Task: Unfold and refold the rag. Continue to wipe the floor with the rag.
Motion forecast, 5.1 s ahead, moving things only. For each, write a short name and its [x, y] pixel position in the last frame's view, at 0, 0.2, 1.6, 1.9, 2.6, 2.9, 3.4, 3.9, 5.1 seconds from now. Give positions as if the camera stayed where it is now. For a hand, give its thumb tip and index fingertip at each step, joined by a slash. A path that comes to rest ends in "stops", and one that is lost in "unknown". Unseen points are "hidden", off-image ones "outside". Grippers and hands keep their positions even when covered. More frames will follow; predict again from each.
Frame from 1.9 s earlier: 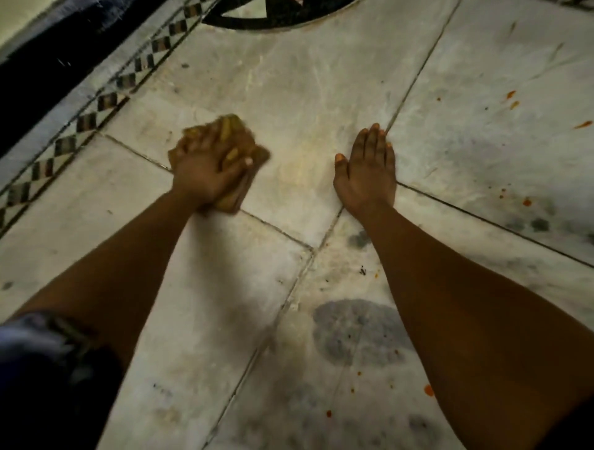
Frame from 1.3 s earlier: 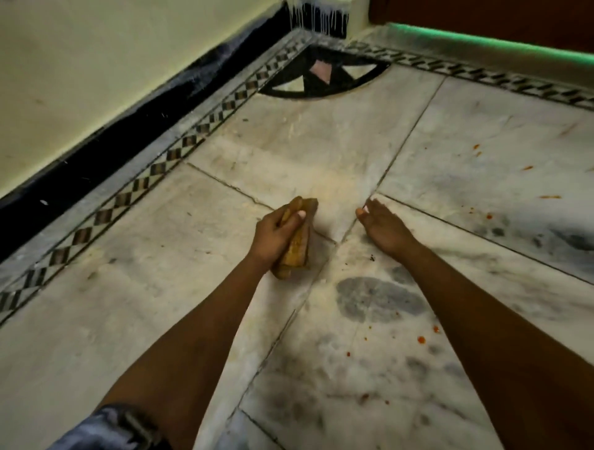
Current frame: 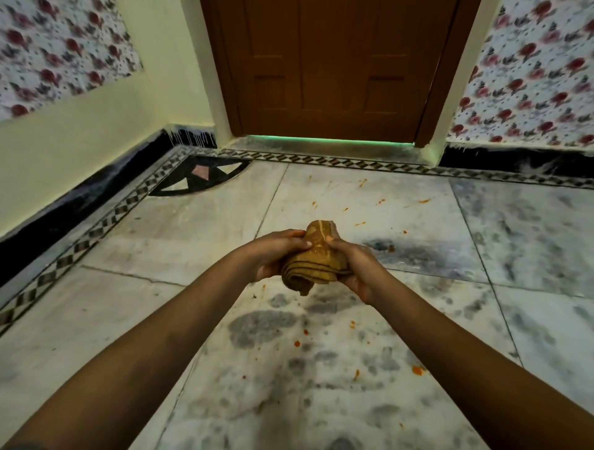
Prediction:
mustard-brown patterned rag: [316, 255] [319, 272] [279, 237] [328, 274] [288, 283] [303, 282] [276, 264] [292, 233] [291, 220]
left hand: [313, 244]/[318, 238] [318, 265]/[313, 251] [279, 203]/[280, 201] [333, 246]/[343, 252] [280, 266]/[269, 251] [321, 333]/[318, 260] [267, 255]/[276, 255] [313, 246]/[307, 235] [304, 222]/[296, 207]
right hand: [326, 240]/[321, 245] [333, 257]/[329, 255] [304, 259]/[284, 264] [314, 258]/[301, 255] [308, 250]/[287, 257] [329, 253]/[292, 264] [331, 264]/[320, 275] [348, 256]/[358, 239] [346, 256]/[359, 243]

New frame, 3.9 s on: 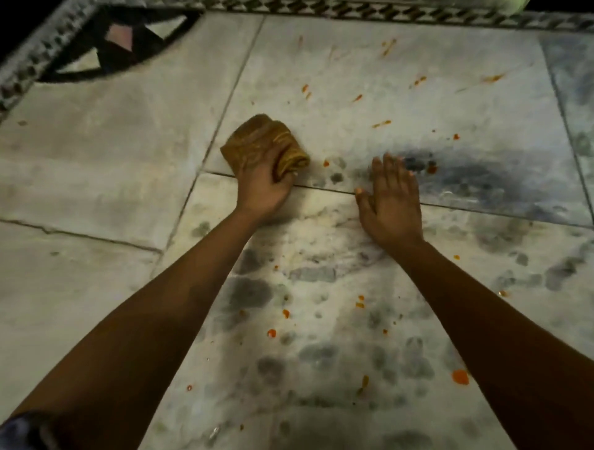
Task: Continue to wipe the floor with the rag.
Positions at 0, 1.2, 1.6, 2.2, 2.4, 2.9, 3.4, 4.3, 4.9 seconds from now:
mustard-brown patterned rag: [264, 147] [265, 122] [263, 142] [288, 107] [281, 73] [289, 69] [290, 52] [292, 47] [305, 44]
left hand: [299, 170]/[291, 149] [288, 125]/[273, 97] [284, 146]/[274, 114] [304, 110]/[299, 83] [304, 69]/[289, 49] [312, 67]/[295, 47] [312, 47]/[300, 31] [308, 52]/[298, 31] [324, 58]/[308, 61]
right hand: [360, 188]/[378, 155] [355, 186]/[379, 160] [355, 174]/[378, 151] [355, 166]/[387, 145] [356, 167]/[387, 146] [356, 166]/[387, 145] [355, 167]/[386, 147] stops

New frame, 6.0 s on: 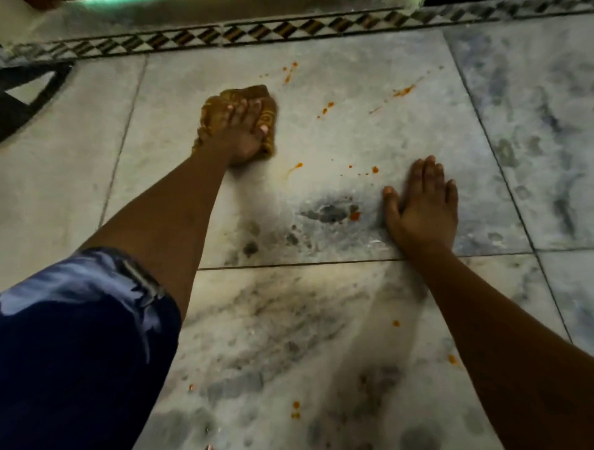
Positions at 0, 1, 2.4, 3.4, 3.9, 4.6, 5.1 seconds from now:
mustard-brown patterned rag: [237, 123] [267, 90] [322, 126] [378, 98] [408, 90] [384, 69] [313, 99]
left hand: [264, 124]/[256, 101] [289, 98]/[286, 73] [343, 142]/[348, 114] [394, 110]/[406, 91] [431, 101]/[437, 80] [411, 77]/[414, 57] [334, 114]/[332, 89]

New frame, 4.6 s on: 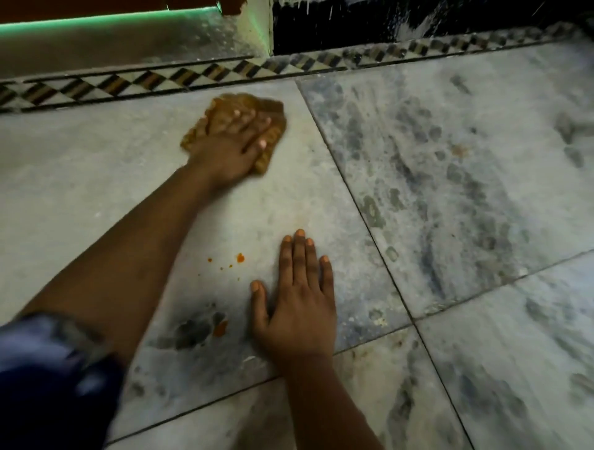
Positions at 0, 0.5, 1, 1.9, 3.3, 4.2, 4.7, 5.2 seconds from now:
mustard-brown patterned rag: [237, 131] [150, 180] [83, 232] [117, 384] [205, 244] [122, 337] [136, 364] outside
left hand: [266, 139]/[268, 115] [180, 196]/[177, 161] [124, 241]/[109, 205] [154, 418]/[143, 340] [242, 256]/[224, 220] [141, 363]/[135, 302] [184, 390]/[164, 324] outside
right hand: [257, 279]/[289, 236] [257, 281]/[289, 240] [258, 282]/[291, 236] [314, 317]/[332, 262] [313, 311]/[332, 257] [316, 313]/[331, 259] [315, 315]/[332, 259] outside/[262, 420]

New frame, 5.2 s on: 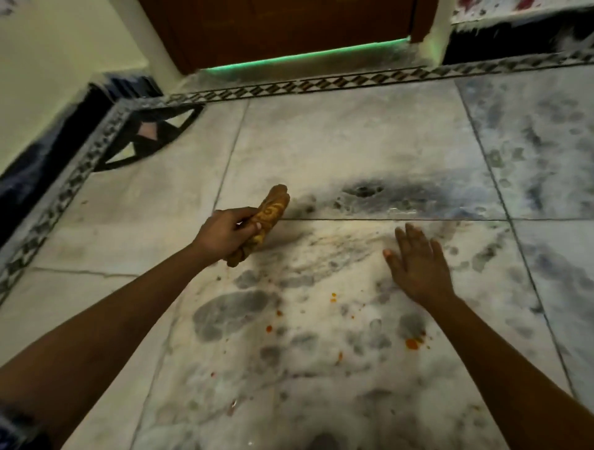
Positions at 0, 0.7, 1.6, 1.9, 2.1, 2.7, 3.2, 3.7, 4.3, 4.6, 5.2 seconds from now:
mustard-brown patterned rag: [261, 224] [210, 292] [225, 243] [221, 313] [217, 270] [221, 269] [192, 295] [175, 372] [133, 421] outside [208, 403]
left hand: [261, 222]/[264, 213] [230, 300]/[213, 271] [246, 249]/[238, 226] [234, 337]/[240, 298] [239, 275]/[231, 250] [244, 277]/[239, 252] [210, 301]/[206, 276] [196, 385]/[193, 342] [151, 439]/[146, 389] outside/[221, 439] [234, 439]/[234, 385]
right hand: [387, 251]/[397, 227] [327, 332]/[358, 283] [324, 332]/[356, 280] [325, 331]/[357, 281] [328, 332]/[357, 282] [289, 367]/[311, 311] [287, 371]/[310, 310] [296, 358]/[311, 311] [297, 370]/[313, 314] stops

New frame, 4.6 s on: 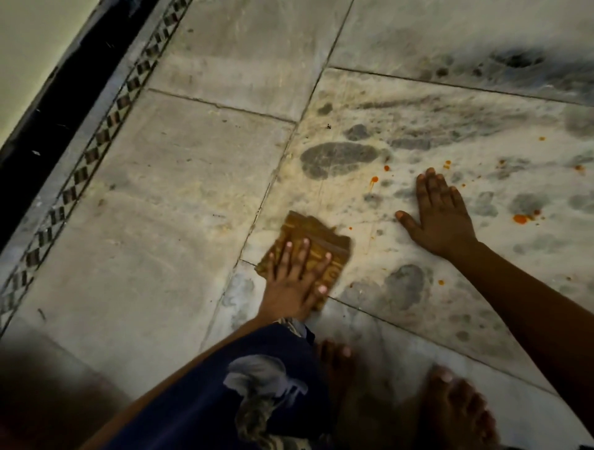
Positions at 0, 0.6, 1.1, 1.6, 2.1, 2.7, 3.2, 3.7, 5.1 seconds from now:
mustard-brown patterned rag: [305, 257] [318, 219] [313, 192] [285, 194] [287, 184] [318, 173] [332, 181] [337, 175] [435, 114]
left hand: [321, 279]/[323, 248] [338, 247]/[340, 213] [349, 207]/[344, 171] [311, 204]/[310, 173] [309, 193]/[311, 164] [346, 184]/[348, 154] [356, 197]/[362, 166] [358, 195]/[364, 164] [463, 129]/[473, 104]
right hand: [399, 214]/[421, 176] [395, 214]/[422, 175] [397, 217]/[420, 178] [397, 217]/[421, 176] [398, 218]/[421, 176] [426, 235]/[446, 198] [466, 264]/[487, 236] [462, 270]/[482, 239] [517, 267]/[550, 236]

